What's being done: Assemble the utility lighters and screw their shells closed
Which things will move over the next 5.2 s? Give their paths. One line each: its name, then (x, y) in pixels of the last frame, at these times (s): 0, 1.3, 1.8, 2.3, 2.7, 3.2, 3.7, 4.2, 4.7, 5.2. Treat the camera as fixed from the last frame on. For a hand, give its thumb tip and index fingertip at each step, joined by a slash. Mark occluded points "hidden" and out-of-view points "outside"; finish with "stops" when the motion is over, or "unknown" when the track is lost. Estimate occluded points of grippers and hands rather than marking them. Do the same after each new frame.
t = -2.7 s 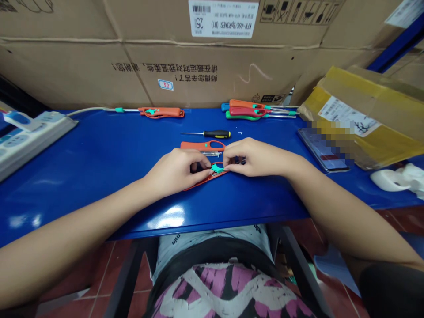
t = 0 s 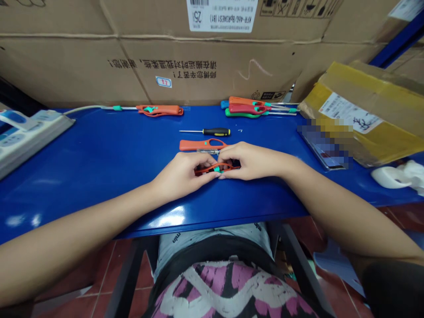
left hand: (219, 173)/(217, 172) (210, 161)/(211, 160) (211, 163)/(210, 163) (211, 163)/(212, 163) (212, 164)/(210, 164) (214, 165)/(212, 165) (215, 167)/(213, 166) (214, 166)/(212, 164) (211, 166)/(212, 163) (204, 186)/(214, 167)
right hand: (223, 176)/(229, 174) (224, 165)/(228, 161) (219, 171)/(218, 170) (222, 165)/(224, 162) (220, 168)/(224, 170) (220, 165)/(223, 168) (216, 171)/(226, 171) (219, 162)/(226, 165) (225, 166)/(227, 167) (216, 177)/(212, 175)

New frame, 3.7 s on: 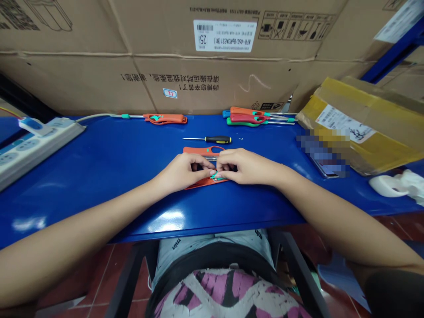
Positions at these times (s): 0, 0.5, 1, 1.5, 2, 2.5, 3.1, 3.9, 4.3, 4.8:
small clear lighter fuel tank: (210, 159) (210, 159) (210, 159) (210, 159) (210, 159) (206, 158) (204, 164) (204, 178) (204, 177) (205, 181)
left hand: (217, 173)/(215, 172) (216, 172)/(214, 170) (213, 172)/(214, 169) (206, 191)/(216, 173) (209, 185)/(214, 175) (204, 155)/(202, 155) (200, 166)/(198, 163) (203, 185)/(204, 183) (204, 181)/(201, 182) (205, 184)/(205, 184)
right hand: (218, 177)/(227, 177) (221, 169)/(227, 172) (227, 172)/(228, 173) (218, 183)/(214, 181) (218, 182)/(216, 183) stops

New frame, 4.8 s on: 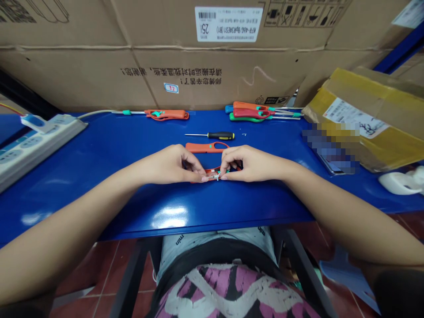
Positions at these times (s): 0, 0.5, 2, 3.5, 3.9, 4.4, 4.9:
open orange utility lighter with green trigger: (215, 173) (216, 172) (216, 172) (216, 168) (217, 169) (216, 164) (217, 164)
small clear lighter fuel tank: (208, 178) (208, 178) (209, 178) (209, 173) (210, 174) (205, 166) (206, 163)
left hand: (208, 181)/(207, 181) (209, 181)/(206, 181) (210, 181)/(208, 183) (209, 176)/(207, 176) (211, 178)/(211, 179) (207, 168)/(207, 164) (206, 171)/(204, 159)
right hand: (223, 177)/(221, 180) (224, 178)/(221, 181) (224, 177)/(224, 179) (224, 172)/(222, 175) (225, 173)/(225, 176) (222, 167)/(218, 162) (218, 169)/(215, 167)

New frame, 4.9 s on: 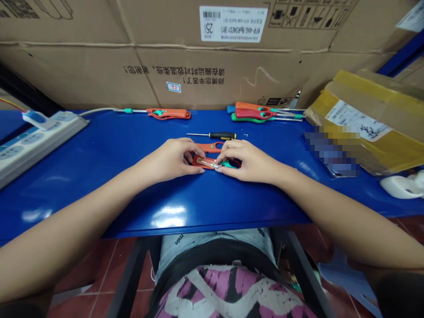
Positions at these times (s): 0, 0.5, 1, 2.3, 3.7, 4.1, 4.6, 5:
left hand: (207, 171)/(205, 159) (206, 171)/(207, 163) (211, 168)/(215, 164) (215, 167)/(216, 167) (212, 171)/(211, 169) (208, 174)/(208, 170) (209, 169)/(207, 169) (209, 170)/(208, 169)
right hand: (220, 169)/(216, 167) (222, 169)/(220, 167) (222, 167)/(216, 165) (230, 168)/(223, 166) (220, 164)/(223, 168) (222, 161)/(225, 165) (224, 161)/(226, 164) (222, 160)/(224, 162)

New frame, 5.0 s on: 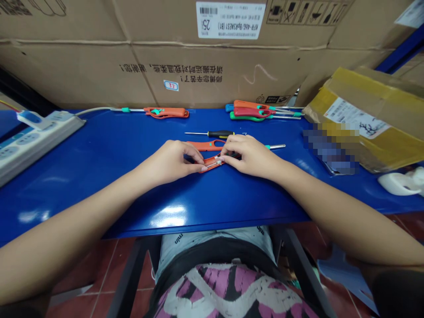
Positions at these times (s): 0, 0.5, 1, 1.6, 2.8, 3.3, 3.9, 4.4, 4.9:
left hand: (208, 169)/(206, 168) (208, 170)/(208, 169) (209, 171)/(210, 170) (215, 172)/(217, 168) (211, 173)/(216, 174) (206, 167)/(212, 164) stops
right hand: (220, 159)/(223, 160) (221, 159)/(221, 155) (220, 160)/(220, 157) (226, 164)/(222, 160) (222, 165)/(222, 165) (237, 155)/(238, 155) (249, 167)/(250, 165) stops

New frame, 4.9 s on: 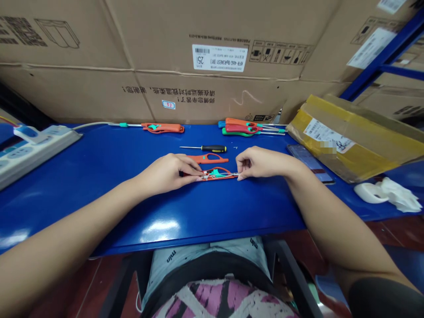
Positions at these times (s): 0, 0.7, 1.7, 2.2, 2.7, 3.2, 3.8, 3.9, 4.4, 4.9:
right hand: (238, 181)/(243, 176) (239, 178)/(243, 174) (237, 170)/(244, 174) (235, 176)/(239, 174) (235, 176)/(240, 175) (236, 175)/(240, 175) (238, 178)/(239, 174) (236, 177)/(237, 174) (232, 179)/(233, 177) (232, 179)/(235, 178)

